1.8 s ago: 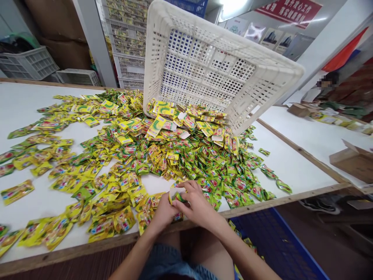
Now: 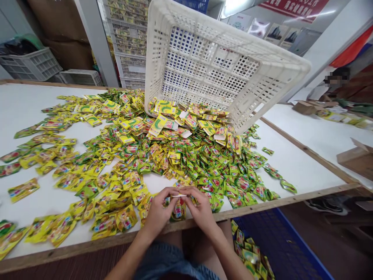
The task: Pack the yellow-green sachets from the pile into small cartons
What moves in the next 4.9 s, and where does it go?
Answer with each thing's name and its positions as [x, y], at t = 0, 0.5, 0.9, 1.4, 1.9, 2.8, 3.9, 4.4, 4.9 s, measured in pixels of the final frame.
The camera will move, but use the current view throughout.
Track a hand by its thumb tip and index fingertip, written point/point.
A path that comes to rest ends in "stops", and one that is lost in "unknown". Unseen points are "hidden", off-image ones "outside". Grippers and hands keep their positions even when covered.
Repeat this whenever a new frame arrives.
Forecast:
small yellow-green carton: hidden hidden hidden hidden [181, 148] [146, 191] [152, 199] [157, 192] [173, 197]
bunch of yellow-green sachets: hidden hidden hidden hidden hidden [209, 195] [177, 194] [172, 201] [192, 182]
left hand: [178, 198]/[180, 196] [177, 194]/[178, 194] [177, 200]/[179, 193] [175, 205]/[179, 201] [145, 188]/[141, 175] [156, 194]/[156, 188] [157, 208]/[161, 203] [165, 199]/[166, 199] [184, 199]/[180, 200]
right hand: [184, 197]/[180, 193] [183, 191]/[180, 192] [190, 199]/[186, 196] [197, 154]/[195, 146] [197, 139]/[190, 142] [208, 192]/[208, 190] [179, 192]/[179, 193] [177, 193]/[172, 195] [195, 180]/[193, 176]

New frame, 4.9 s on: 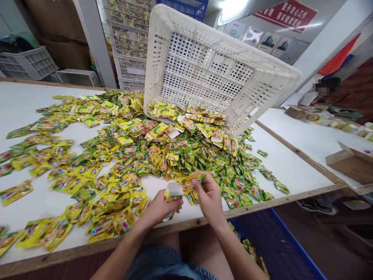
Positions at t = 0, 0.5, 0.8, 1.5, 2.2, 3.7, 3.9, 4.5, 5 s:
small yellow-green carton: [173, 198] [177, 200] [177, 202] [178, 205] [174, 209] hidden hidden hidden hidden
small yellow-green carton: hidden hidden hidden hidden hidden [189, 148] [200, 184] [161, 196] [128, 195]
bunch of yellow-green sachets: [192, 183] [180, 191] [182, 190] hidden hidden hidden hidden hidden hidden
left hand: [183, 200]/[180, 201] [187, 208]/[188, 210] [188, 205]/[188, 205] [178, 196]/[174, 189] [175, 195]/[176, 194] [197, 166]/[195, 144] [209, 222]/[209, 188] [166, 200]/[168, 192] [135, 194]/[133, 186]
right hand: [194, 181]/[193, 177] [184, 193]/[177, 192] [182, 190]/[184, 184] [186, 197]/[186, 192] [179, 195]/[175, 194] [208, 194]/[213, 177] [200, 196]/[199, 189] [167, 202]/[165, 195] [143, 176]/[139, 173]

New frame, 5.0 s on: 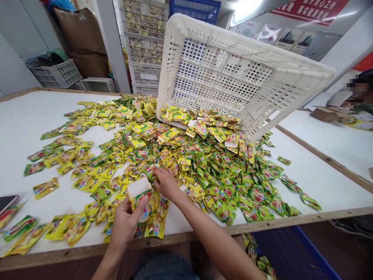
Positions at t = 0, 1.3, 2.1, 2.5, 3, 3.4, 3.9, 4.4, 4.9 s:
small yellow-green carton: [140, 199] [135, 204] [176, 212] [180, 216] [184, 217] [189, 214] [192, 213] [191, 207] [189, 206]
bunch of yellow-green sachets: [153, 177] [159, 200] [180, 188] [182, 193] [186, 197] [191, 196] stops
left hand: [148, 198]/[146, 189] [143, 200]/[142, 193] [192, 213]/[187, 212] [193, 214]/[191, 214] [195, 216]/[197, 213] [203, 211]/[200, 200] [205, 213]/[202, 208] [202, 208]/[201, 204] [203, 206]/[203, 198]
right hand: [155, 180]/[151, 176] [156, 207]/[161, 197] [184, 184]/[179, 183] [186, 191]/[180, 191] [184, 195]/[186, 194] [187, 192]/[189, 192] [200, 195]/[199, 189] stops

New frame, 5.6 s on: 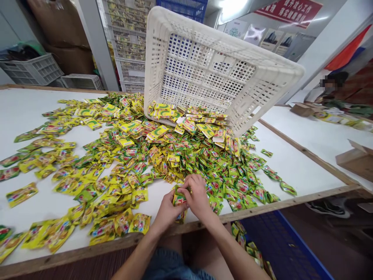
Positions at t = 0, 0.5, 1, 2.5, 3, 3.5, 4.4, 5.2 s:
small yellow-green carton: [180, 205] [179, 205] [178, 204] [173, 210] [222, 218] hidden hidden hidden
small yellow-green carton: hidden hidden hidden hidden hidden hidden [135, 189] [117, 201]
small yellow-green carton: hidden hidden hidden hidden hidden hidden [148, 180] [173, 136]
left hand: [189, 202]/[187, 194] [188, 202]/[186, 195] [180, 197]/[173, 187] [173, 196]/[174, 195] [162, 193]/[163, 184] [162, 200]/[165, 196] [133, 181]/[133, 174] [112, 191]/[119, 185]
right hand: [181, 188]/[183, 189] [184, 192]/[187, 188] [187, 195]/[188, 192] [178, 193]/[175, 194] [222, 207]/[218, 205] [194, 149]/[193, 144] [151, 184]/[148, 175] [170, 148]/[168, 145]

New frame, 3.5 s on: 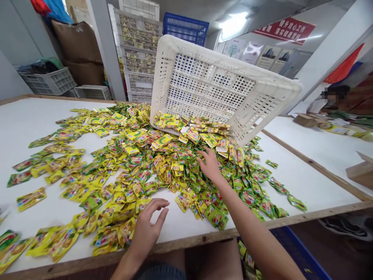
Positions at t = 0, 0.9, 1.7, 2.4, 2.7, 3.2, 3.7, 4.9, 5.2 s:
small yellow-green carton: hidden [142, 198] [124, 209] [109, 219] [115, 220] [152, 231] [155, 229] [174, 216] [173, 213]
small yellow-green carton: hidden [155, 189] [179, 146] [166, 150] stops
bunch of yellow-green sachets: hidden [140, 232] [140, 232] [137, 232] [138, 230] [168, 203] [173, 203] hidden hidden
left hand: [168, 209]/[170, 205] [140, 188]/[140, 182] [119, 198]/[126, 193] [107, 202]/[114, 189] [115, 202]/[121, 190] [157, 214]/[161, 204] [163, 213]/[164, 205] [184, 217]/[183, 202] [180, 212]/[175, 198]
right hand: [199, 158]/[197, 153] [158, 193]/[155, 184] [175, 157]/[174, 154] [146, 220]/[146, 218] [142, 232]/[142, 229] [175, 197]/[171, 200] [176, 202]/[175, 202] [178, 207]/[177, 210] [177, 207]/[175, 208]

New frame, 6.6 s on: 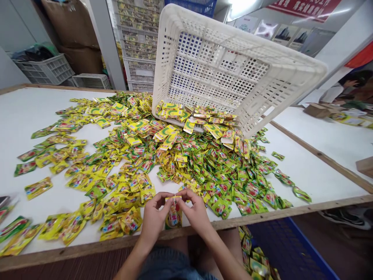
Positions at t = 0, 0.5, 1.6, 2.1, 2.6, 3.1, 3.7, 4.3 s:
small yellow-green carton: [173, 212] [174, 211] [174, 214] [191, 209] hidden hidden hidden hidden
small yellow-green carton: [169, 140] [169, 140] [169, 140] [169, 140] [168, 142] [148, 192] [167, 201] [167, 210]
left hand: [174, 199]/[174, 197] [175, 196]/[175, 197] [173, 207]/[175, 203] [189, 202]/[186, 187] [173, 150]/[172, 144] [153, 188]/[146, 168] [171, 198]/[172, 190] [170, 198]/[173, 192]
right hand: [178, 198]/[176, 197] [178, 194]/[177, 197] [179, 210]/[177, 202] [199, 205]/[196, 194] [252, 223]/[247, 212] [166, 178]/[167, 160] [187, 179]/[186, 176] [190, 184]/[193, 181]

